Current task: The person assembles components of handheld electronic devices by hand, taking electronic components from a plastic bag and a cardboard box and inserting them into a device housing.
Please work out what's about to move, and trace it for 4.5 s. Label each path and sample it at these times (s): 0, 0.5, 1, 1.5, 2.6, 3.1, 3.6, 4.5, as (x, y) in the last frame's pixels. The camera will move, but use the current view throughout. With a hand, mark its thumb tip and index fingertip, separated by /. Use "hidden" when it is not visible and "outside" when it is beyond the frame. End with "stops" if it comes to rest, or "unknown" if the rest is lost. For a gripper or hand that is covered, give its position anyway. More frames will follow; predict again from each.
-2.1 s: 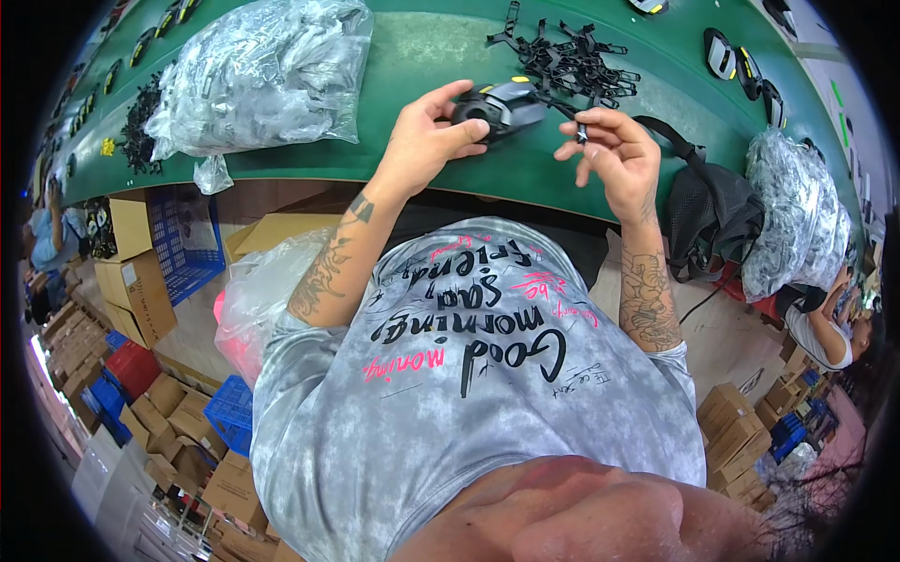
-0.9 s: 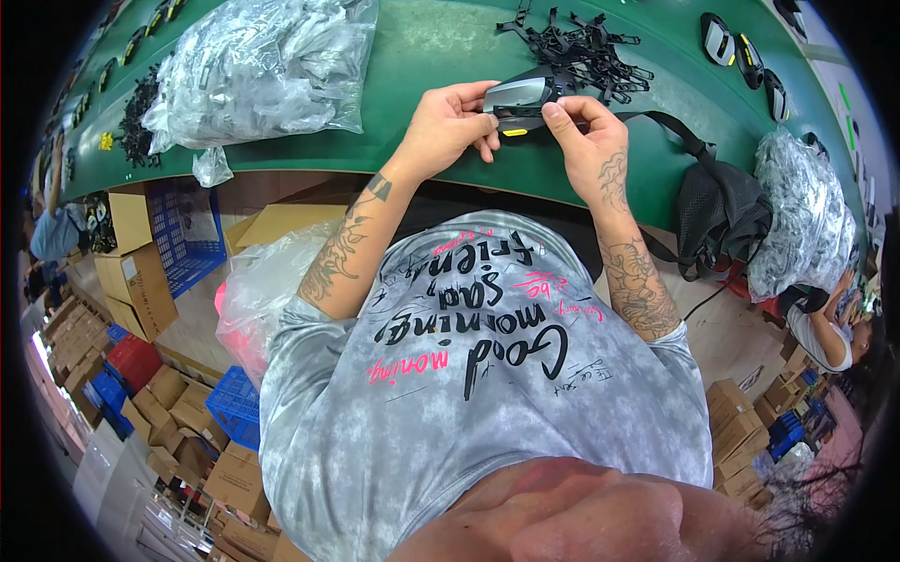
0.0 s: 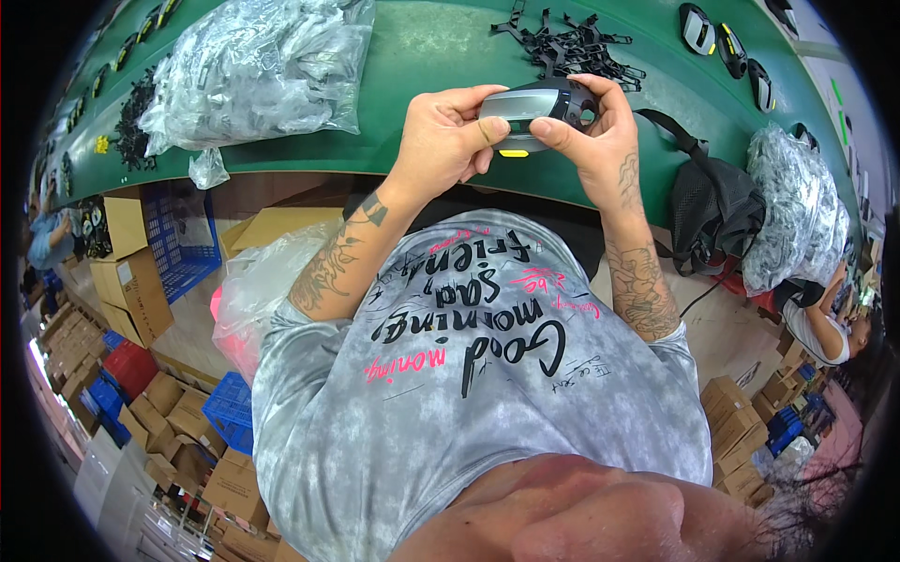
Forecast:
black and silver mouse shell: (534, 115) (557, 109) hidden hidden hidden hidden hidden hidden
black and silver mouse shell: hidden hidden hidden outside (516, 114) (513, 113) (524, 119) (506, 51)
black plastic clip: hidden hidden hidden hidden (526, 110) (511, 120) hidden hidden
left hand: (508, 125)/(509, 93) (540, 152)/(543, 75) outside outside (491, 127)/(499, 91) (491, 132)/(498, 91) (503, 139)/(506, 101) (491, 74)/(483, 21)
right hand: (536, 121)/(568, 81) (578, 90)/(576, 83) (663, 88)/(666, 66) (523, 35)/(522, 6) (529, 112)/(538, 114) (523, 112)/(544, 116) (514, 137)/(556, 91) (575, 72)/(574, 58)

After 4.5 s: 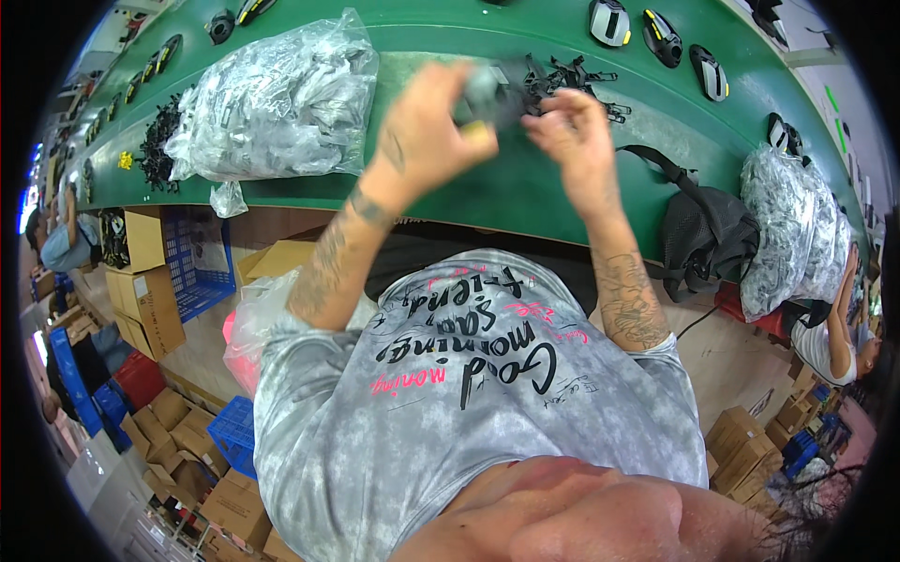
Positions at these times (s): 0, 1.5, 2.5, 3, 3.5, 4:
black and silver mouse shell: hidden (455, 117) (499, 150) (509, 154) (502, 158) (500, 151)
black plastic clip: hidden (587, 114) (499, 155) hidden hidden hidden
left hand: (479, 122)/(469, 71) (458, 151)/(442, 101) (484, 168)/(489, 125) (494, 174)/(496, 131) (479, 160)/(488, 126) (500, 196)/(503, 118)
right hand: (555, 114)/(556, 100) (583, 120)/(575, 107) (519, 150)/(532, 152) (505, 165)/(543, 123) (506, 172)/(527, 124) (526, 132)/(515, 123)

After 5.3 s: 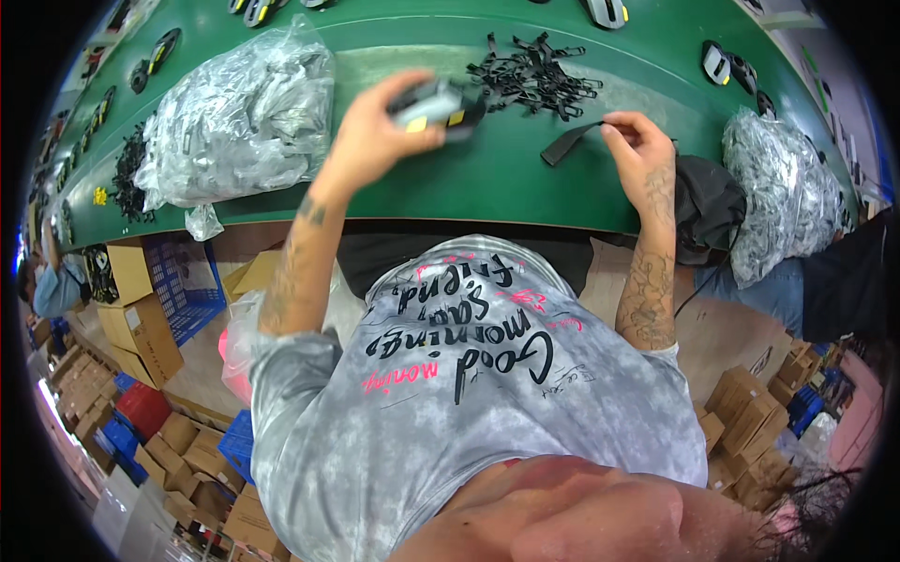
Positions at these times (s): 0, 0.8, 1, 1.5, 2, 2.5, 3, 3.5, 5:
black and silver mouse shell: (437, 110) (467, 134) (466, 136) (464, 130) (463, 134) (459, 136) (474, 149) (478, 141) hidden
black plastic clip: hidden (596, 59) (632, 76) (506, 101) (471, 135) hidden hidden hidden hidden
left hand: (440, 127)/(430, 69) (447, 152)/(445, 110) (450, 152)/(447, 111) (449, 149)/(448, 111) (448, 153)/(451, 111) (450, 151)/(451, 113) (453, 162)/(462, 121) (467, 168)/(465, 105) (411, 124)/(404, 57)
right hand: (613, 121)/(611, 111) (613, 72)/(614, 60) (618, 95)/(625, 57) (492, 123)/(495, 92) (479, 135)/(480, 117) (471, 146)/(489, 100) (473, 158)/(508, 103) (483, 131)/(484, 109) outside

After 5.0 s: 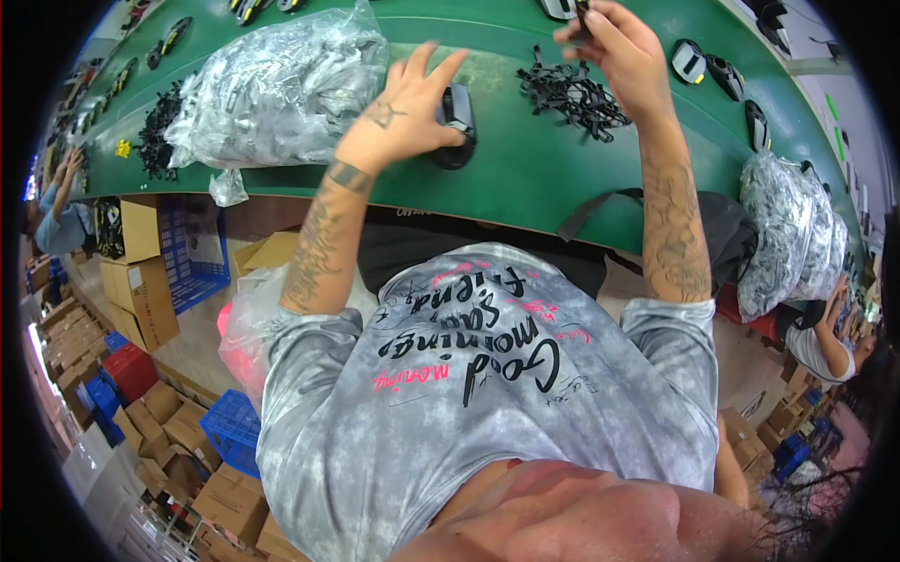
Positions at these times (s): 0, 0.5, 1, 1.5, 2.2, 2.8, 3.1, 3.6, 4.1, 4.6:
black and silver mouse shell: (453, 126) (463, 126) (528, 141) (521, 145) (529, 153) (524, 164) (536, 142) hidden hidden hidden
black and silver mouse shell: (558, 7) hidden hidden hidden hidden hidden hidden hidden (486, 71) (455, 126)
black plastic clip: (581, 21) (577, 164) (533, 148) hidden hidden hidden hidden hidden hidden hidden
black plastic clip: hidden hidden hidden hidden hidden hidden hidden hidden (533, 61) (544, 30)
left hand: (456, 123)/(458, 58) (439, 144)/(462, 93) (505, 166)/(513, 115) (505, 150)/(512, 118) (505, 159)/(518, 130) (504, 192)/(517, 131) (507, 150)/(528, 100) outside (484, 81)/(474, 23) (468, 133)/(448, 86)
right hand: (584, 14)/(565, 14) (582, 182)/(576, 163) (554, 149)/(554, 153) (532, 155)/(554, 142) (515, 158)/(553, 121) (533, 161)/(539, 132) (559, 139)/(562, 117) (607, 118)/(605, 103) (544, 72)/(530, 53) (543, 46)/(538, 33)

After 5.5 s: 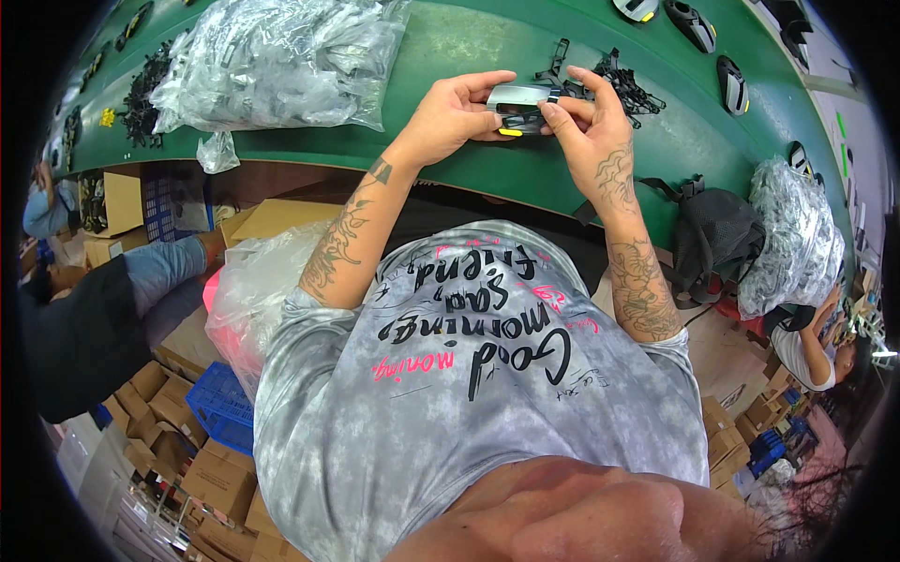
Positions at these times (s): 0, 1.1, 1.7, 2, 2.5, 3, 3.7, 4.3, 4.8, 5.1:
black and silver mouse shell: (525, 110) (535, 120) (558, 127) (572, 47) hidden hidden hidden hidden hidden hidden
black and silver mouse shell: (636, 7) (636, 7) (636, 7) (636, 7) (575, 2) (521, 3) (535, 92) (518, 101) (526, 105) (536, 112)
black plastic clip: (557, 59) (557, 59) (557, 59) (557, 59) (557, 59) (558, 57) (543, 108) (526, 101) hidden hidden
left hand: (499, 118)/(513, 81) (505, 125)/(512, 92) (539, 156)/(557, 95) (538, 60)/(553, 8) outside (515, 22)/outside (501, 118)/(504, 81) (492, 118)/(507, 76) (501, 117)/(509, 83) (499, 116)/(524, 77)
right hand: (552, 105)/(558, 85) (522, 125)/(561, 88) (582, 110)/(570, 91) (636, 105)/(628, 86) (545, 107)/(547, 79) (566, 101)/(566, 87) (555, 116)/(562, 97) (542, 103)/(551, 79) (520, 117)/(565, 65) (519, 126)/(560, 85)

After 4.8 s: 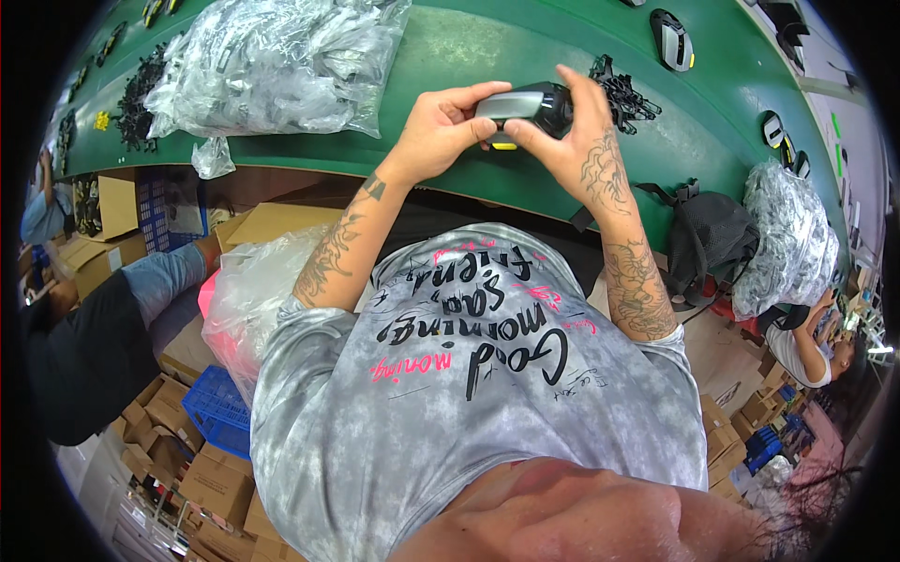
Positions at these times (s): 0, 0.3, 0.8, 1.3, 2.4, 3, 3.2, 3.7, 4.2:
black and silver mouse shell: (525, 112) (533, 119) (549, 123) (581, 50) hidden hidden hidden hidden hidden
black and silver mouse shell: (701, 25) (701, 25) (701, 25) (701, 25) (533, 93) (549, 105) (551, 95) (546, 99) (553, 106)
black plastic clip: hidden hidden hidden hidden (574, 99) (548, 99) (539, 101) (537, 107) hidden
left hand: (498, 123)/(507, 88) (497, 122)/(522, 83) (532, 143)/(552, 83) (544, 52)/(561, 9) (502, 62)/(481, 47) (517, 102)/(519, 80) (511, 109)/(516, 72) (509, 112)/(519, 76) (520, 115)/(524, 84)
right hand: (518, 123)/(562, 70) (517, 133)/(557, 91) (561, 118)/(562, 83) (618, 100)/(610, 77) (570, 106)/(575, 98) (568, 107)/(562, 100) (560, 98)/(559, 105) (562, 99)/(568, 103) (545, 113)/(587, 77)

